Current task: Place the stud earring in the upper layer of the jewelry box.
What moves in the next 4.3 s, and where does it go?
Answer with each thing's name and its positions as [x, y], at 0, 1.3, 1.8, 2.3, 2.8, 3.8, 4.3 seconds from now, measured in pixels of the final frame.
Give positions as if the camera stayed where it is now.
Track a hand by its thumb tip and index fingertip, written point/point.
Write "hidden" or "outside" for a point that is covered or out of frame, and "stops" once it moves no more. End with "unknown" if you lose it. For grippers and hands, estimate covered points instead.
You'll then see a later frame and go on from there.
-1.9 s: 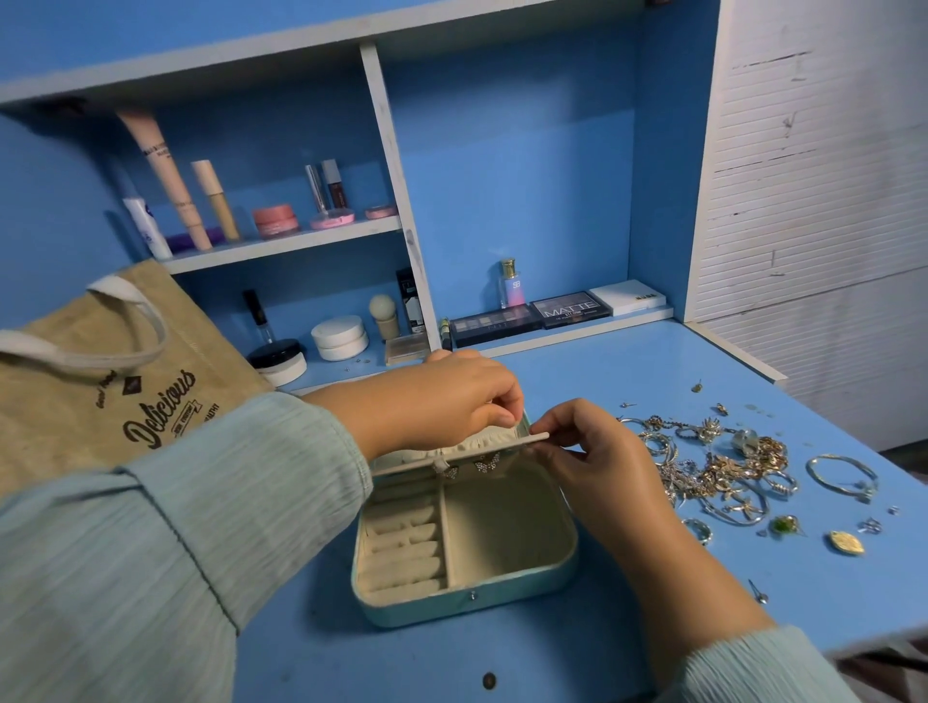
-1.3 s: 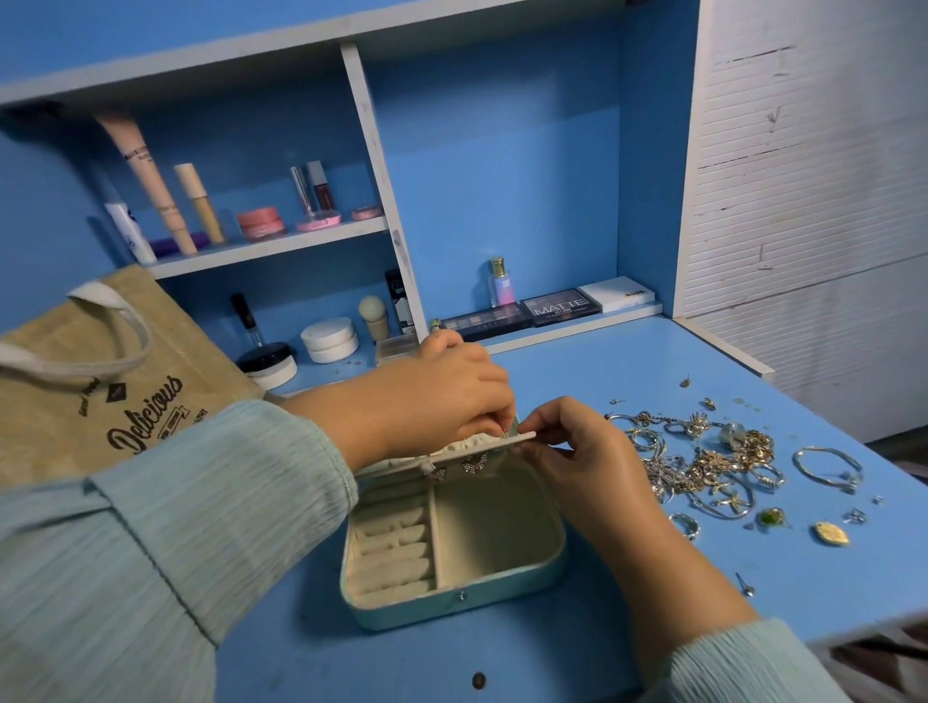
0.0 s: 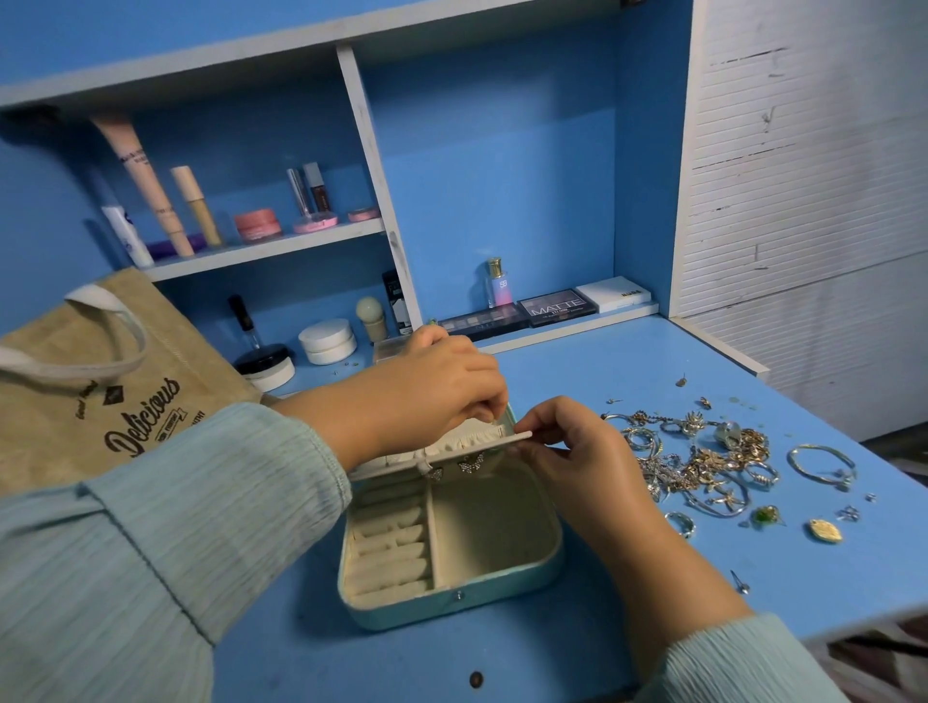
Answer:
cream earring panel of the teal jewelry box: [439, 457] [439, 459] [440, 457] [440, 455] [438, 452] [437, 455] [438, 437]
left hand: [492, 403]/[490, 419] [499, 411]/[500, 425] [502, 415]/[501, 426] [514, 420]/[518, 422] [507, 423]/[506, 427] [504, 434]/[507, 445] [476, 379]/[485, 391]
right hand: [506, 440]/[517, 435] [509, 440]/[517, 437] [507, 440]/[516, 436] [507, 438]/[516, 434] [504, 437]/[516, 433] [506, 438]/[515, 436] [499, 431]/[504, 418]

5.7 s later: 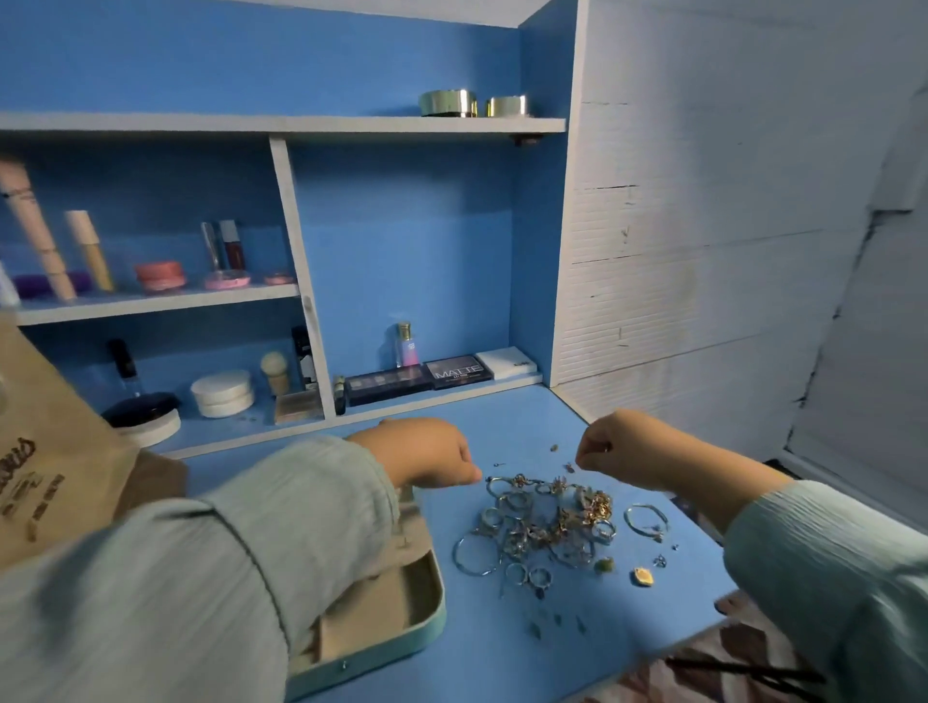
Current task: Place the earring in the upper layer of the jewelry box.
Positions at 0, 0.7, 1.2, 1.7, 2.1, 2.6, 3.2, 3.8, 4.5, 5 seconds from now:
cream earring panel of the teal jewelry box: [380, 548] [380, 548] [380, 548] [380, 548] [380, 548] [380, 548] [380, 548] [329, 573] [316, 531] [335, 500]
small silver stud earring: [499, 465] [499, 465] [504, 463] [502, 460] [500, 454] [498, 444] [367, 574] [309, 669] [248, 674] [310, 563]
tiny clear earring back: [594, 463] [594, 463] [594, 463] [597, 472] [598, 465] [557, 450] [416, 524] hidden hidden hidden
left hand: [480, 469]/[465, 465] [494, 450]/[497, 453] [500, 457]/[495, 457] [499, 452]/[494, 455] [494, 450]/[491, 456] [496, 449]/[490, 448] [381, 558]/[382, 546] [312, 646]/[327, 611] [280, 652]/[295, 636] [318, 549]/[330, 538]
right hand: [580, 456]/[579, 462] [616, 457]/[595, 451] [612, 473]/[601, 471] [599, 482]/[597, 480] [603, 465]/[607, 477] [566, 450]/[566, 457] [416, 548]/[395, 556] [392, 589]/[373, 599] [385, 545]/[362, 563] [380, 483]/[359, 490]

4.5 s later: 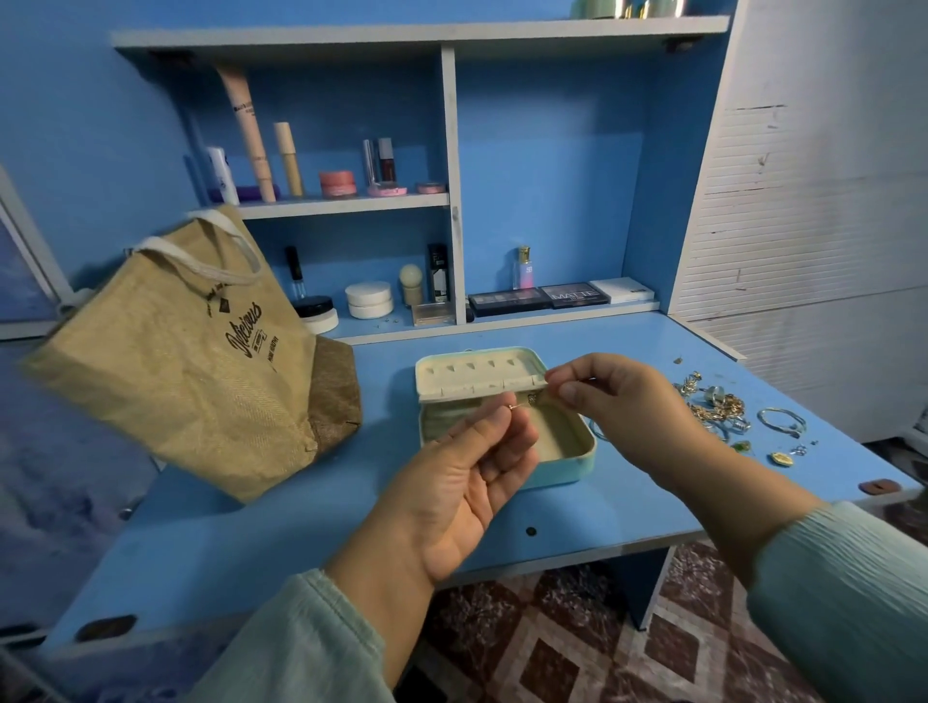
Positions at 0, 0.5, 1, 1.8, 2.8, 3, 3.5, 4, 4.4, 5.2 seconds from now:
cream earring panel of the teal jewelry box: [481, 388] [494, 368] [492, 353] [493, 349] [492, 351] [492, 349] [494, 353] [505, 384] [502, 402] [501, 411]
small silver stud earring: [513, 407] [517, 377] [515, 355] [516, 348] [514, 342] hidden hidden hidden hidden hidden
tiny clear earring back: hidden hidden hidden hidden hidden hidden hidden hidden [523, 365] [526, 388]
left hand: [513, 418]/[529, 403] [515, 373]/[518, 372] [511, 356]/[511, 358] [507, 353]/[512, 349] [507, 340]/[506, 339] [512, 332]/[509, 339] [511, 337]/[492, 297] [511, 364]/[497, 351] [502, 374]/[495, 371] [489, 394]/[498, 383]
right hand: [559, 386]/[546, 390] [553, 340]/[541, 338] [545, 305]/[540, 304] [542, 302]/[540, 299] [544, 305]/[539, 300] [546, 306]/[541, 301] [548, 311]/[543, 307] [543, 320]/[532, 319] [533, 371]/[518, 366] [526, 384]/[515, 375]

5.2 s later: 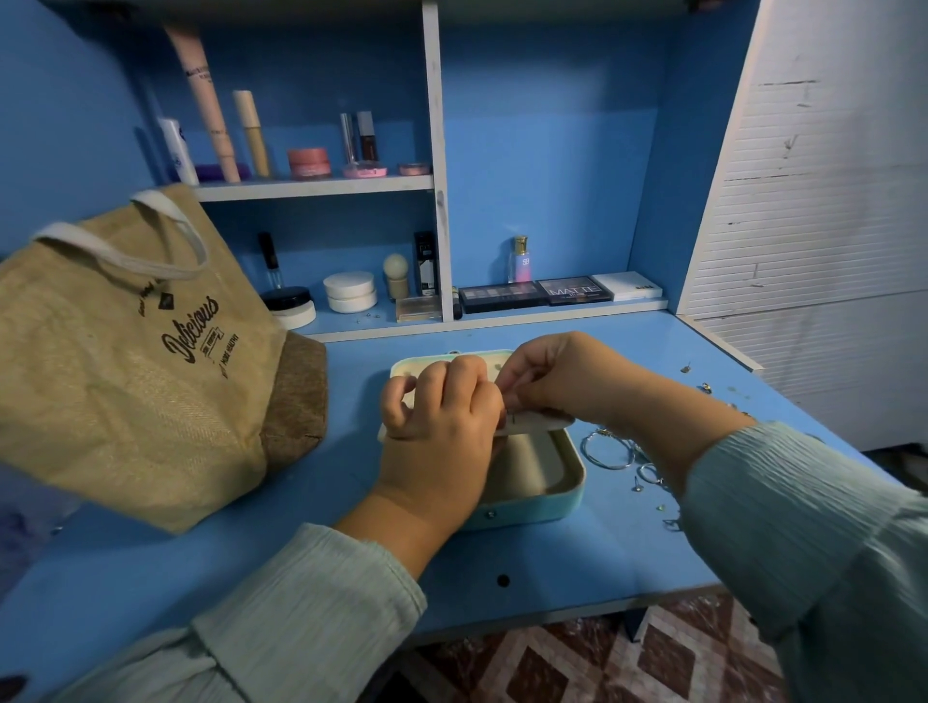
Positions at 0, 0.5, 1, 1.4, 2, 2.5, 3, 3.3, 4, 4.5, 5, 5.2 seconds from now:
left hand: [465, 410]/[474, 400] [474, 413]/[476, 409] [469, 411]/[474, 402] [460, 403]/[473, 396] [454, 402]/[474, 394] [460, 419]/[477, 402] [456, 412]/[475, 397] [459, 421]/[475, 403] [457, 401]/[474, 402] [477, 465]/[487, 428] [539, 442]/[555, 387] [597, 483]/[605, 430]
right hand: [507, 400]/[493, 392] [506, 403]/[499, 393] [507, 406]/[497, 397] [508, 405]/[489, 400] [505, 399]/[502, 409] [500, 397]/[502, 404] [502, 395]/[504, 404] [501, 400]/[501, 409] [513, 391]/[494, 403] [588, 392]/[566, 389] [662, 445]/[652, 448] [692, 474]/[685, 478]

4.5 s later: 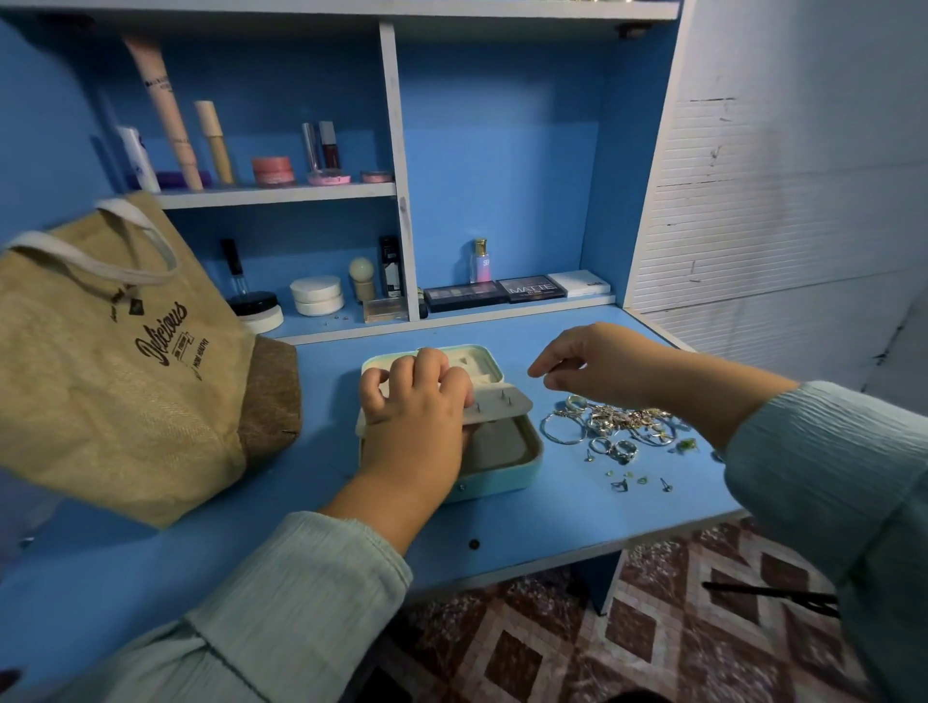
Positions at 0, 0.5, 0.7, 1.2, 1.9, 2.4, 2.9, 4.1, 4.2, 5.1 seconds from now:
cream earring panel of the teal jewelry box: [457, 410] [442, 411] [434, 412] [434, 412] [434, 412] [434, 412] [434, 412] [433, 346] stops
long-post silver stud earring: [589, 455] [589, 455] [589, 455] hidden hidden hidden hidden [426, 359] [427, 355] [427, 346]
tiny translucent earring back: [609, 473] [609, 473] [609, 473] [609, 473] [602, 474] [598, 470] [547, 427] hidden hidden hidden
left hand: [447, 447]/[454, 413] [501, 420]/[513, 371] [552, 452]/[557, 406] [586, 439]/[595, 428] [588, 437]/[592, 428] [547, 486]/[565, 474] [531, 438]/[523, 444] [420, 359]/[416, 362] [421, 354]/[417, 355] [422, 345]/[418, 344]
right hand: [542, 375]/[523, 374] [607, 417]/[598, 421] [632, 440]/[627, 445] [668, 469]/[657, 471] [599, 457]/[603, 460] [596, 460]/[593, 460] [552, 421]/[557, 431] [486, 323]/[481, 332] stops

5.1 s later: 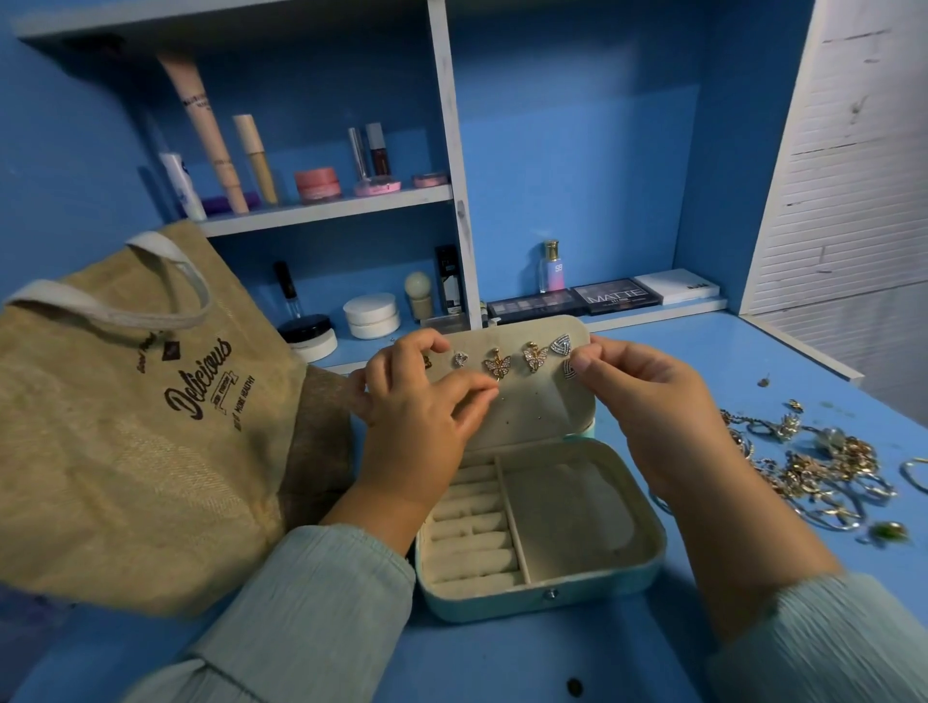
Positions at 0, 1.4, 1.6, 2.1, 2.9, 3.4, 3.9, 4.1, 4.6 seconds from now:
cream earring panel of the teal jewelry box: [500, 386] [502, 385] [502, 392] [515, 424] [506, 445] [517, 450] stops
tiny translucent earring back: hidden hidden hidden hidden [512, 412] [506, 432] stops
left hand: [491, 387]/[485, 382] [494, 373]/[462, 318] [501, 379]/[472, 331] [508, 416]/[483, 401] [480, 433]/[472, 428] [484, 436]/[473, 434] [497, 437]/[475, 438] [487, 435]/[473, 435] [487, 436]/[474, 435]
right hand: [575, 354]/[569, 362] [569, 360]/[567, 366] [573, 353]/[573, 363] [585, 354]/[591, 357] [520, 403]/[507, 416] [514, 431]/[495, 435] [520, 437]/[513, 445] stops

